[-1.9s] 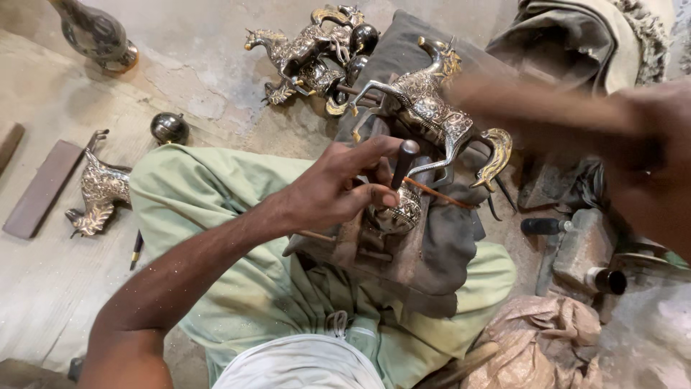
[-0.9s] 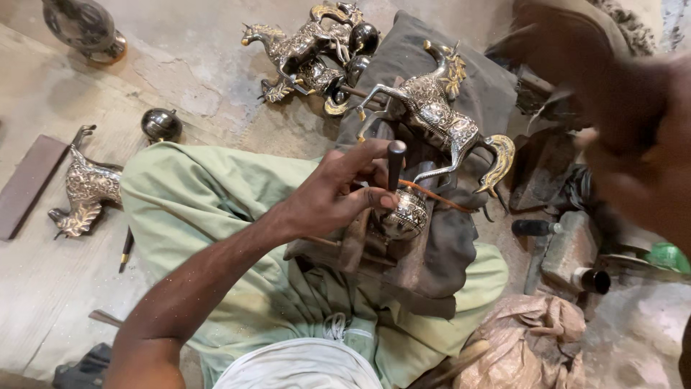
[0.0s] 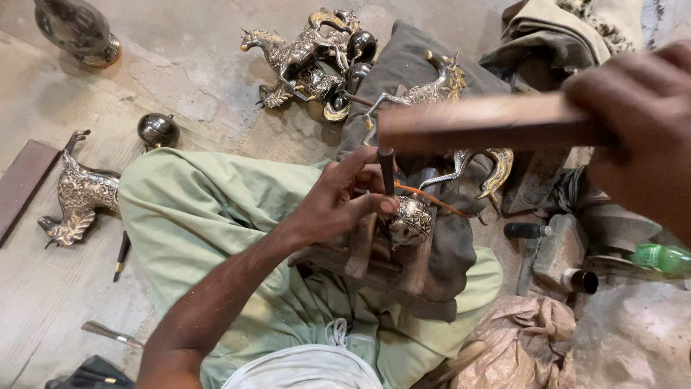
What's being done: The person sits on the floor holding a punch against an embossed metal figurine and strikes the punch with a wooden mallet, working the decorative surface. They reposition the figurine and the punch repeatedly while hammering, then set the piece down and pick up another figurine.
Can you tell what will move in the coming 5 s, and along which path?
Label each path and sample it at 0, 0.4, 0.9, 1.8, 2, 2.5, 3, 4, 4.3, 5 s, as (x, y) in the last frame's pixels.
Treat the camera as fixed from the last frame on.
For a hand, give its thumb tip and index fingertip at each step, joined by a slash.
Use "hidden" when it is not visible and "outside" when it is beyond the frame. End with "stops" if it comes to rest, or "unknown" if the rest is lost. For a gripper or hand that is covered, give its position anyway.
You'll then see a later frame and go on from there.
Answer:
wooden mallet stick: (497, 122) (469, 131) (449, 126) (424, 74) (421, 99) (416, 94) (401, 81) (500, 148) (499, 167) (493, 189)
dark metal punch: (388, 174) (380, 174) (374, 179) (365, 178) (363, 179) (362, 177) (355, 179) (363, 80) (385, 74) (566, 164)
embossed metal horse figurine on a ball: (434, 99) (434, 99) (434, 99) (434, 99) (434, 99) (434, 99) (434, 99) (455, 133) (468, 135) (481, 115)
left hand: (389, 202)/(394, 154) (385, 204)/(387, 159) (376, 202)/(375, 155) (368, 201)/(367, 159) (370, 204)/(368, 165) (367, 201)/(366, 166) (368, 204)/(360, 175) (387, 97)/(374, 96) (417, 111)/(391, 103) (517, 186)/(517, 174)
right hand: (597, 139)/(571, 109) (571, 155)/(548, 122) (557, 137)/(522, 103) (539, 134)/(525, 82) (533, 139)/(505, 86) (529, 145)/(495, 80) (521, 126)/(498, 66) (467, 191)/(485, 144) (458, 207)/(464, 172) (470, 220)/(479, 180)

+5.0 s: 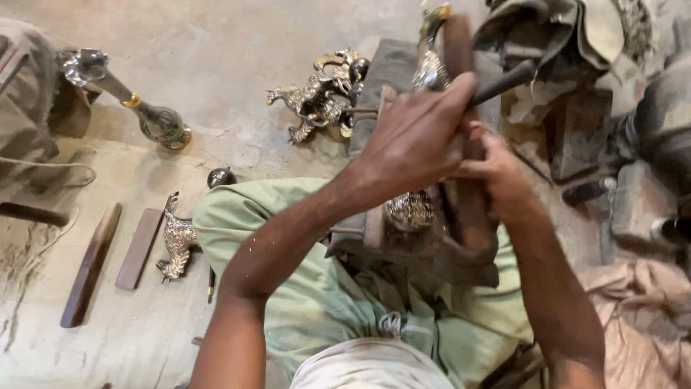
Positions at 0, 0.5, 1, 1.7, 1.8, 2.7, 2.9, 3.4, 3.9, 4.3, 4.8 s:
wooden mallet stick: (464, 135) (535, 205) (529, 183) (539, 200) (548, 206) (589, 210) (574, 219) (536, 235) (632, 233) (586, 230) (586, 227)
dark metal punch: (497, 86) (458, 145) (437, 172) (493, 189) (505, 193) (498, 207) (490, 211) (474, 220) (476, 217) (472, 217) (464, 218)
embossed metal horse figurine on a ball: (429, 78) (443, 116) stops
left hand: (469, 121)/(459, 110) (473, 178)/(445, 167) (458, 221)/(440, 163) (467, 203)/(499, 178) (473, 208)/(514, 187) (460, 223)/(509, 195) (450, 227)/(498, 199) (437, 235)/(486, 205) (434, 231)/(482, 203) (433, 232)/(477, 205) (431, 231)/(470, 204)
right hand: (450, 167)/(453, 132) (499, 241)/(519, 212) (500, 212)/(504, 175) (515, 260)/(539, 224) (521, 261)/(547, 232) (551, 252)/(584, 239) (553, 257)/(588, 242) (557, 263)/(581, 246) (563, 258)/(595, 242) (558, 261)/(596, 248) (564, 255)/(604, 243)

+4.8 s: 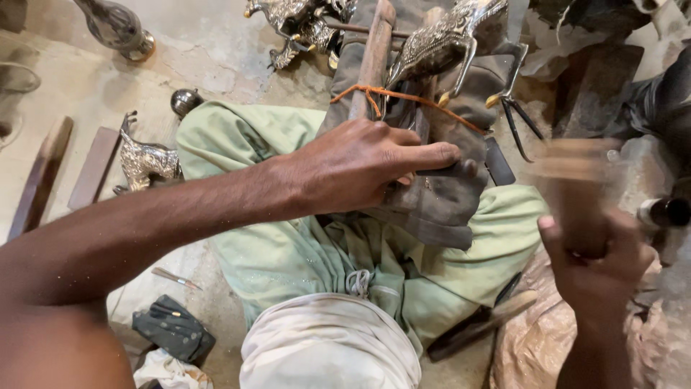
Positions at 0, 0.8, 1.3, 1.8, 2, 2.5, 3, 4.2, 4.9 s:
wooden mallet stick: (580, 197) (539, 190) (555, 188) (562, 188) (558, 185) (594, 163) (641, 150) hidden (626, 96)
dark metal punch: (445, 170) (431, 165) (427, 163) (424, 158) (420, 159) (411, 155) (408, 152) (385, 142) (374, 134)
left hand: (405, 181)/(455, 152) (399, 176)/(451, 149) (379, 169)/(444, 142) (376, 171)/(434, 139) (378, 170)/(430, 136) (373, 168)/(420, 129) (375, 169)/(413, 130) (366, 162)/(391, 116) (352, 151)/(377, 113)
right hand: (549, 225)/(596, 216) (555, 222)/(581, 203) (578, 219)/(606, 201) (592, 229)/(621, 216) (588, 227)/(624, 214) (595, 220)/(621, 211) (606, 224)/(628, 221) (597, 199)/(629, 178) (593, 185)/(629, 159)

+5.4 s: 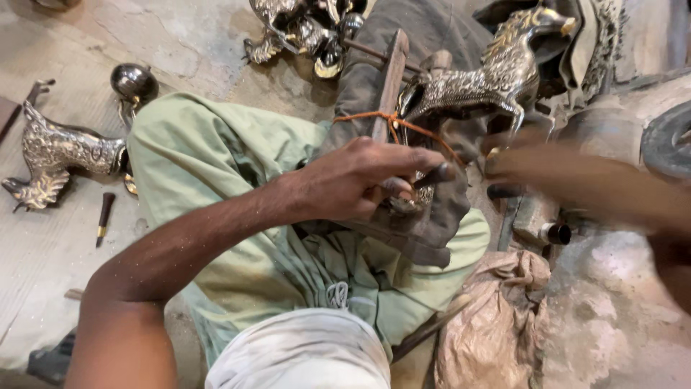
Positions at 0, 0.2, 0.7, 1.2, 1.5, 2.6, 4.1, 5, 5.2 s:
wooden mallet stick: (588, 182) (554, 181) (543, 170) (533, 154) (544, 140) (525, 102) (519, 92) (565, 156) (545, 159)
dark metal punch: (432, 177) (423, 178) (416, 171) (407, 168) (400, 161) (382, 154) (424, 83) (473, 132) (466, 159)
embossed metal horse figurine on a ball: (473, 90) (473, 90) (473, 90) (473, 90) (473, 90) (473, 90) (490, 97) (453, 99) (453, 99)
left hand: (394, 188)/(444, 162) (411, 190)/(447, 165) (393, 178)/(434, 152) (388, 176)/(415, 142) (374, 171)/(407, 143) (375, 170)/(390, 140) (445, 106)/(442, 87) (452, 172)/(464, 134) (450, 187)/(477, 144)
right hand: (592, 230)/(622, 214) (588, 228)/(620, 210) (583, 215)/(613, 193) (584, 185)/(605, 154) (583, 174)/(599, 140) (590, 166)/(600, 126) (525, 190)/(554, 169) (519, 202)/(544, 189) (524, 214)/(553, 188)

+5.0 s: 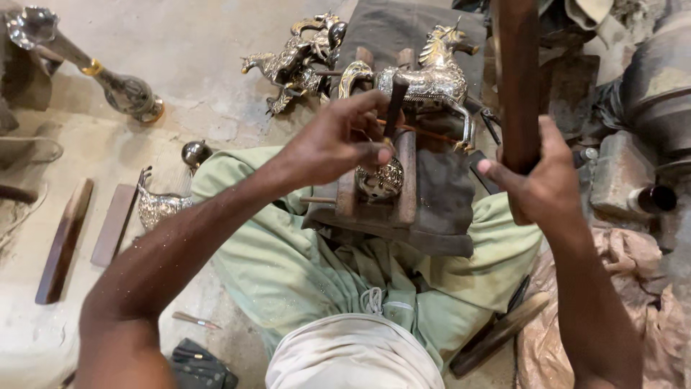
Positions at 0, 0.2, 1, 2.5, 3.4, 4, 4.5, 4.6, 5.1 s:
wooden mallet stick: (518, 103) (497, 113) (524, 92) (519, 92) (490, 60) (586, 24) outside (500, 80) (452, 75)
dark metal punch: (394, 110) (393, 135) (406, 146) (384, 137) (372, 134) (363, 134) (353, 133) stops
left hand: (384, 151)/(393, 115) (387, 165)/(400, 120) (372, 162)/(407, 128) (365, 162)/(387, 120) (351, 160)/(367, 114) (355, 160)/(361, 115) (346, 159)/(348, 114) (343, 157)/(345, 116) (334, 157)/(342, 113)
right hand: (484, 164)/(513, 144) (494, 174)/(518, 140) (551, 145)/(567, 127) (568, 104)/(577, 99) (538, 88)/(540, 62) (585, 86)/(587, 81) (599, 81)/(583, 64) (596, 67)/(575, 46) (538, 42)/(504, 24)

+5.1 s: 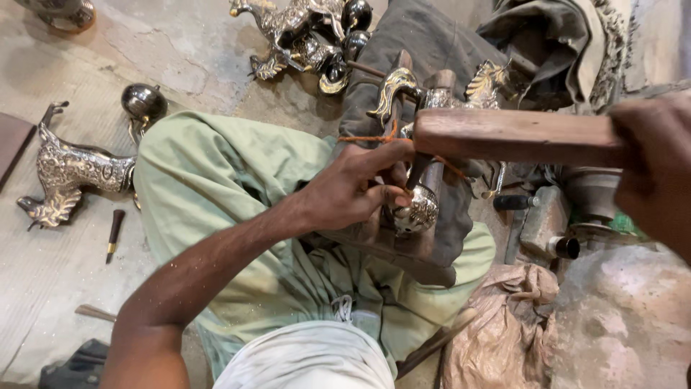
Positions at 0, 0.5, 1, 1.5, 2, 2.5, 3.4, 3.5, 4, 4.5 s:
wooden mallet stick: (529, 137) (517, 128) (505, 113) (551, 56) (532, 47) (453, 110) (562, 97) (541, 79) (512, 32) (547, 97)
dark metal punch: (417, 171) (407, 167) (397, 161) (387, 158) (381, 160) (373, 166) (380, 41) (356, 39) (426, 64) (525, 26)
embossed metal horse figurine on a ball: (451, 104) (451, 104) (451, 104) (451, 104) (451, 104) (451, 104) (465, 104) (456, 95) (454, 72) (466, 90)
left hand: (383, 184)/(421, 147) (383, 184)/(412, 138) (382, 184)/(403, 142) (386, 186)/(392, 139) (386, 189)/(387, 147) (383, 194)/(383, 158) (408, 83)/(392, 48) (393, 83)/(373, 50) (455, 86)/(441, 68) (524, 80)/(495, 64)
right hand: (631, 145)/(610, 115) (629, 128)/(602, 111) (624, 114)/(592, 88) (592, 118)/(578, 75) (579, 110)/(571, 67) (582, 140)/(561, 96) (506, 183)/(538, 130) (503, 169)/(531, 119) (477, 110)/(504, 19) (486, 122)/(524, 78)

